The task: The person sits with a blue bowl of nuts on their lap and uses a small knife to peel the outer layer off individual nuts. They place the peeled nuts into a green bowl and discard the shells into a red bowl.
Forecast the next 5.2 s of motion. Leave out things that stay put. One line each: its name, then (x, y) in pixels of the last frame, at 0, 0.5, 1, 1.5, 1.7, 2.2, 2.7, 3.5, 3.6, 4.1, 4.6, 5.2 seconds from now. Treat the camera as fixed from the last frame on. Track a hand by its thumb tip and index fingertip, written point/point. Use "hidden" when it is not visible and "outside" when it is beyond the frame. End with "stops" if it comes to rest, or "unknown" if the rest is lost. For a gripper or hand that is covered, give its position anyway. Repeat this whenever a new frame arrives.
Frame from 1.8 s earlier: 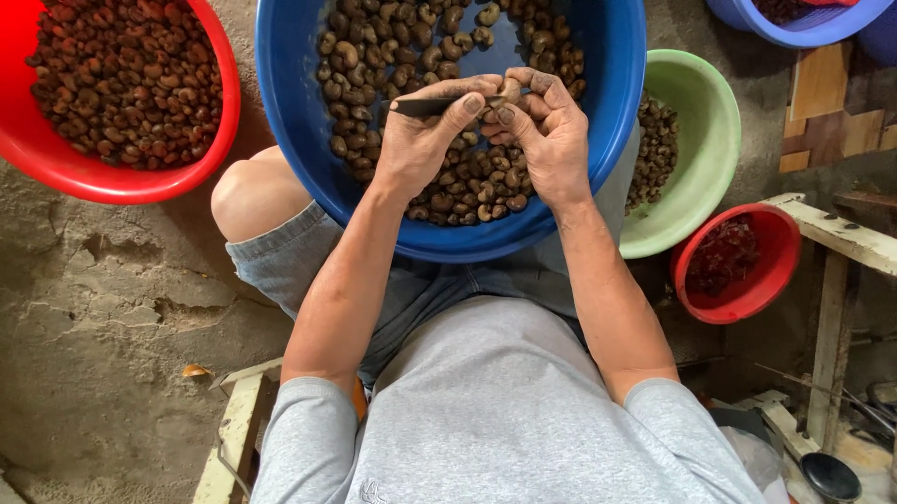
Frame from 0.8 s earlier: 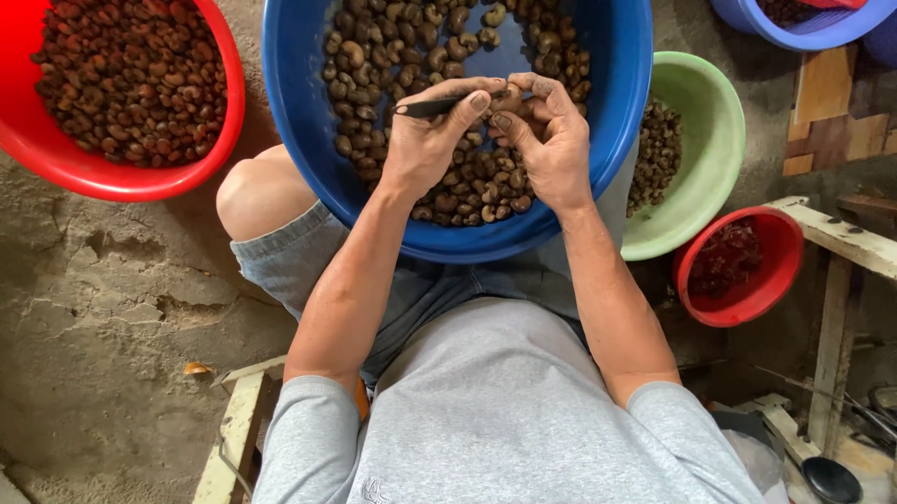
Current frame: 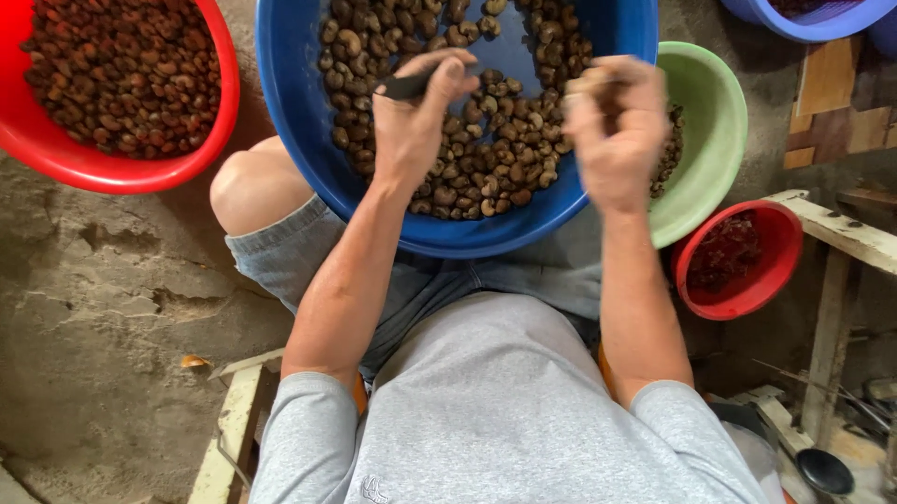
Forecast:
small black knife: (413, 84) (402, 77) (396, 81) (412, 80) (426, 83) (433, 94) (434, 92) (460, 101) (460, 101) (465, 104) (454, 105) (453, 108)
brown cashew nut: hidden hidden hidden (486, 72) (489, 73) (496, 86) (491, 87) (508, 100) (510, 98) (519, 100) stops
left hand: (457, 74)/(466, 57) (441, 69)/(449, 47) (440, 68)/(440, 40) (455, 67)/(461, 46) (469, 77)/(473, 55) (479, 90)/(487, 74) (476, 92)/(486, 78) (496, 109)/(506, 88) (494, 105)/(504, 83) (497, 112)/(508, 92) (486, 102)/(502, 82) (489, 102)/(506, 86)
right hand: (579, 93)/(601, 63) (678, 116)/(700, 87) (494, 93)/(497, 60) (485, 82)/(485, 63) (491, 85)/(491, 63) (493, 102)/(506, 48) (497, 95)/(498, 62) (509, 116)/(514, 76) (509, 116)/(514, 79) (507, 111)/(514, 79) (510, 111)/(518, 82) (515, 113)/(523, 86)

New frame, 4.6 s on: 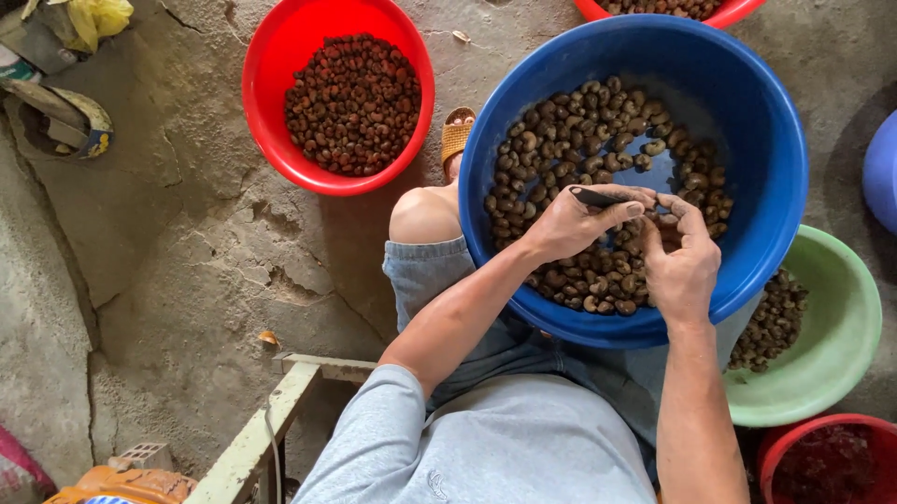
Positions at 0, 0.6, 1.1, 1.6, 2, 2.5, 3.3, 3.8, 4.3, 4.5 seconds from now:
right hand: (647, 220)/(662, 200) (651, 223)/(664, 205) (650, 221)/(661, 204) (646, 227)/(659, 208) (649, 226)/(661, 207) (651, 227)/(661, 209) (647, 223)/(657, 214) stops

